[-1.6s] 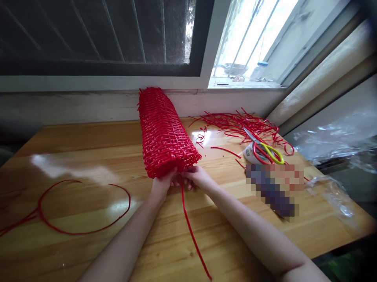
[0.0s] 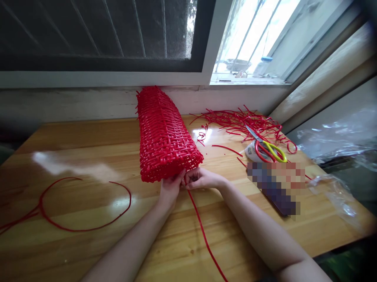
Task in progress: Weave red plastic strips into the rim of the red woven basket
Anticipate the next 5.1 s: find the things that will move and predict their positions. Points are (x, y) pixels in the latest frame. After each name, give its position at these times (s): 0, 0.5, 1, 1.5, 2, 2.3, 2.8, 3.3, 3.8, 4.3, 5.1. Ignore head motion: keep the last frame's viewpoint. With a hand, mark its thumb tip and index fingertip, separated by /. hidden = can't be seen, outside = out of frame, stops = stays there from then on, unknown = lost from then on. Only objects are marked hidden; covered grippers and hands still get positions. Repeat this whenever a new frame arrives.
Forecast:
red woven basket: (165, 136) (153, 142) (160, 136) (170, 132) (173, 132) (175, 131) (175, 131) (174, 131) (170, 132) stops
long red plastic strip: (203, 231) (198, 226) (192, 229) (210, 229) (217, 230) (206, 220) (212, 226) (186, 208) (174, 181) (175, 183) (242, 158)
left hand: (186, 170)/(182, 174) (178, 165)/(185, 166) (183, 167)/(184, 167) (183, 163)/(188, 165) (186, 169)/(185, 169) (188, 167)/(190, 169) unknown
right hand: (188, 190)/(190, 188) (185, 190)/(189, 187) (185, 192)/(190, 196) (187, 189)/(192, 196) (190, 188)/(194, 195) (191, 166)/(193, 177) (188, 171)/(184, 176) (187, 161)/(187, 168) (189, 172)/(181, 158) (188, 170)/(180, 166) (280, 142)/(262, 126)

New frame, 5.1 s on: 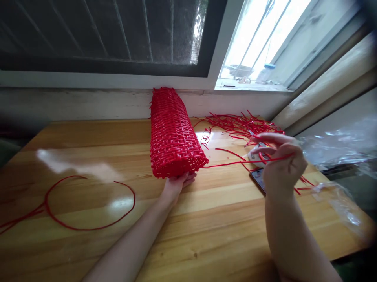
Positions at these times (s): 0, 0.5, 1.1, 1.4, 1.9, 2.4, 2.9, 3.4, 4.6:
red woven basket: (173, 134) (173, 134) (176, 133) (176, 133) (182, 133) (182, 133) (182, 133) (179, 133) hidden
long red plastic strip: (247, 162) (185, 182) (184, 182) (183, 187) (178, 193) (182, 197) (184, 195) (189, 191) (180, 197)
left hand: (192, 171)/(190, 168) (192, 172)/(190, 166) (194, 171)/(186, 162) (194, 172)/(190, 169) (194, 174)/(190, 171) unknown
right hand: (286, 147)/(269, 131) (201, 172)/(192, 166) (197, 170)/(187, 162) (198, 171)/(187, 163) (191, 168)/(183, 164) (196, 170)/(185, 164) (191, 165)/(182, 162) (196, 165)/(189, 160) (191, 167)/(183, 164)

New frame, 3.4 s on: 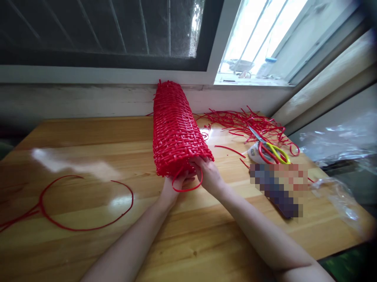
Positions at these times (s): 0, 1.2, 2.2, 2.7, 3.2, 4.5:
red woven basket: (177, 130) hidden (173, 133) (171, 134) (155, 145) (154, 145)
long red plastic strip: (188, 190) (179, 195) (182, 181) (182, 179) (182, 176) (186, 201)
right hand: (195, 163)/(188, 158) (190, 164)/(181, 162) (186, 162)/(180, 155) unknown

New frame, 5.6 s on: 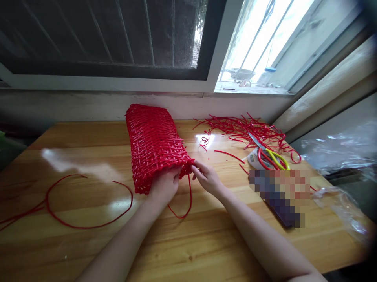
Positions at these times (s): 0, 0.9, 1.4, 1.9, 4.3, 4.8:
long red plastic strip: (190, 207) (193, 209) (193, 209) (184, 206) (185, 213) (184, 212)
left hand: (178, 173)/(184, 165) (181, 171)/(185, 167) (183, 172)/(187, 170) (180, 170)/(181, 169) (177, 166)/(177, 159) unknown
right hand: (191, 168)/(187, 169) (191, 168)/(186, 168) (192, 166)/(189, 167) (189, 175)/(187, 168) (188, 172)/(184, 171) (188, 171)/(186, 170)

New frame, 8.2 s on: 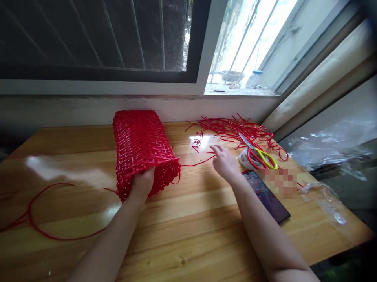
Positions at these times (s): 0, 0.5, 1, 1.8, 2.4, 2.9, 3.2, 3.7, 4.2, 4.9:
red woven basket: (142, 151) hidden hidden (137, 154) (153, 152) (153, 151) (154, 148) (154, 144) stops
long red plastic strip: (197, 164) (200, 153) (206, 153) (198, 153) (196, 152) (192, 153) (193, 159) (188, 164) (191, 166) (197, 168)
right hand: (215, 160)/(209, 151) (200, 161)/(198, 165) (201, 162)/(199, 162) (183, 175)/(174, 164) (189, 173)/(186, 174) (186, 176)/(185, 176) (185, 174)/(194, 185) (178, 177)/(187, 192) (180, 179)/(186, 194) (181, 189)/(184, 200)

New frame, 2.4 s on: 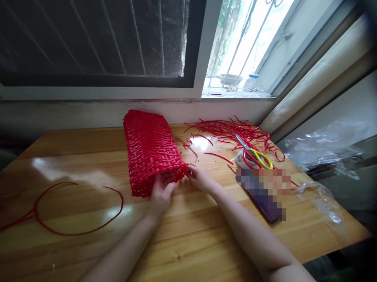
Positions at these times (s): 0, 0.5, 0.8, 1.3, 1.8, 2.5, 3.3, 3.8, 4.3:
red woven basket: (151, 153) (152, 152) (153, 149) (153, 145) (153, 146) (155, 146) (145, 145) (150, 146) (164, 146)
long red plastic strip: (193, 153) (189, 154) (190, 159) (186, 164) (188, 166) (194, 169) (202, 168) (183, 169) (196, 164)
left hand: (178, 180)/(175, 173) (176, 178)/(181, 178) (177, 175)/(177, 174) (173, 171)/(174, 174) (174, 171)/(173, 175) (176, 172)/(176, 179) (162, 167)/(162, 167) (164, 170)/(166, 167) (183, 183)/(188, 182)
right hand: (186, 173)/(184, 174) (183, 175)/(183, 176) (183, 174)/(192, 184) (176, 177)/(185, 191) (178, 179)/(184, 193) (178, 188)/(182, 199) (180, 186)/(181, 188) (169, 195)/(158, 192) (187, 183)/(181, 183)

